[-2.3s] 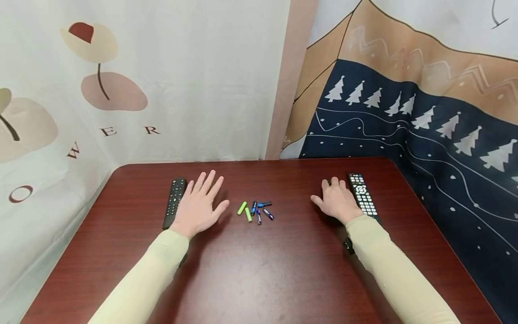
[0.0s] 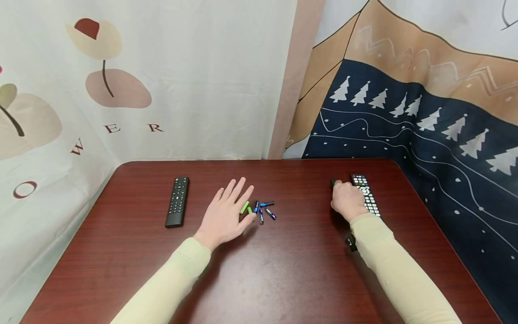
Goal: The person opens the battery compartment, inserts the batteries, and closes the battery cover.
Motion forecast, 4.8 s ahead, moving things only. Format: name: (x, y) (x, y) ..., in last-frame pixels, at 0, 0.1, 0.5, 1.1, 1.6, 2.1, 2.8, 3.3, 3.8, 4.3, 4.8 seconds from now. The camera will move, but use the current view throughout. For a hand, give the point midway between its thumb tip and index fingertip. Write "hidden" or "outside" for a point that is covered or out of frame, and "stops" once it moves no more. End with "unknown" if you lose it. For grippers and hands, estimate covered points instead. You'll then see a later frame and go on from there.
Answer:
black remote with printed back label: (336, 193) (336, 194) (337, 192) (328, 184) (314, 183) (304, 184) (292, 188) (285, 191) (282, 191) stops
black battery cover: hidden hidden hidden hidden (317, 197) (305, 199) (291, 204) (283, 206) (280, 207) stops
left hand: (246, 201) (246, 201) (246, 200) (244, 199) (247, 196) (253, 195) (263, 199) (271, 208) (273, 210) stops
right hand: (332, 195) (332, 195) (332, 190) (319, 178) (308, 174) (298, 175) (289, 179) (282, 181) (280, 183) stops

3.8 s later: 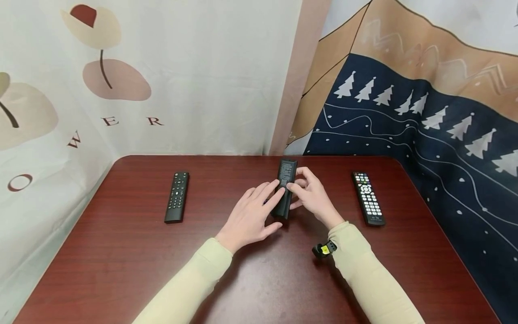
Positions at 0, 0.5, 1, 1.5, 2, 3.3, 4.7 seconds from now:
black battery cover: (282, 205) (281, 208) (281, 208) (279, 209) (276, 211) (272, 208) (257, 207)
left hand: (275, 208) (275, 208) (276, 209) (274, 207) (271, 210) (271, 210) (255, 206)

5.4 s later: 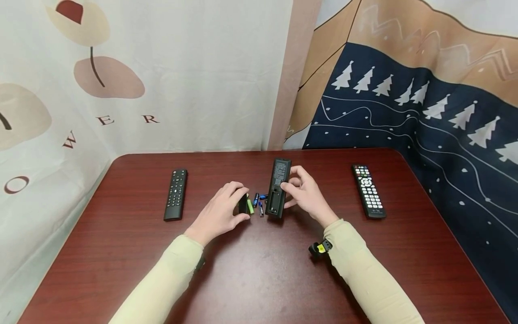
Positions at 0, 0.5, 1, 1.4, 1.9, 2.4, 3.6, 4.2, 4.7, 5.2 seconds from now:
black battery cover: (243, 204) (235, 206) (231, 206) (228, 205) (226, 204) (226, 204) (228, 205) hidden hidden hidden
left hand: (241, 204) (235, 206) (231, 205) (227, 204) (225, 204) (225, 204) (231, 203) (238, 202) (244, 201) (247, 200)

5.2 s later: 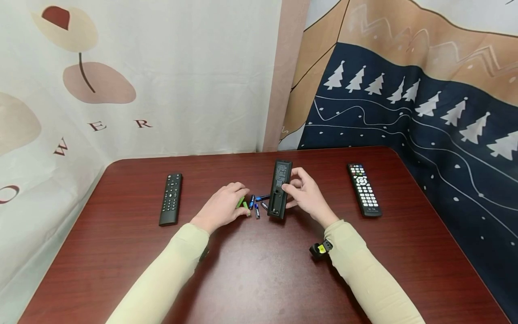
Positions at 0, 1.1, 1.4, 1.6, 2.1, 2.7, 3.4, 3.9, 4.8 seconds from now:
left hand: (242, 202) (249, 203) (249, 203) (248, 203) (247, 202) (247, 200) (247, 198) (249, 199) (254, 202)

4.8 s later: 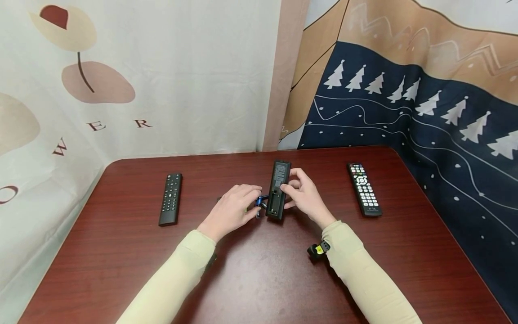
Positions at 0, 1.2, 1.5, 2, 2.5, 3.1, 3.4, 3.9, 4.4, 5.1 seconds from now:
blue and black battery: (259, 201) (269, 204) (271, 205) (273, 207) (274, 207) (274, 208) (273, 208) (273, 208) (274, 205) (274, 204)
left hand: (254, 202) (264, 206) (264, 208) (267, 210) (268, 211) (268, 211) (268, 211) (268, 211) (266, 206) (265, 198)

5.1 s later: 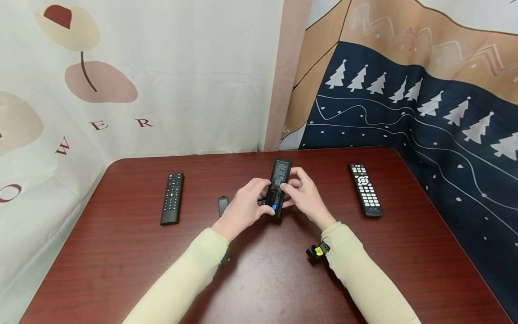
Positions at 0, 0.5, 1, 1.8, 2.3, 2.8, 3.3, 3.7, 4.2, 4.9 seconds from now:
left hand: (266, 198) (266, 195) (267, 195) (266, 194) (260, 193) (253, 191) (250, 194) (251, 194) (252, 196) (254, 199)

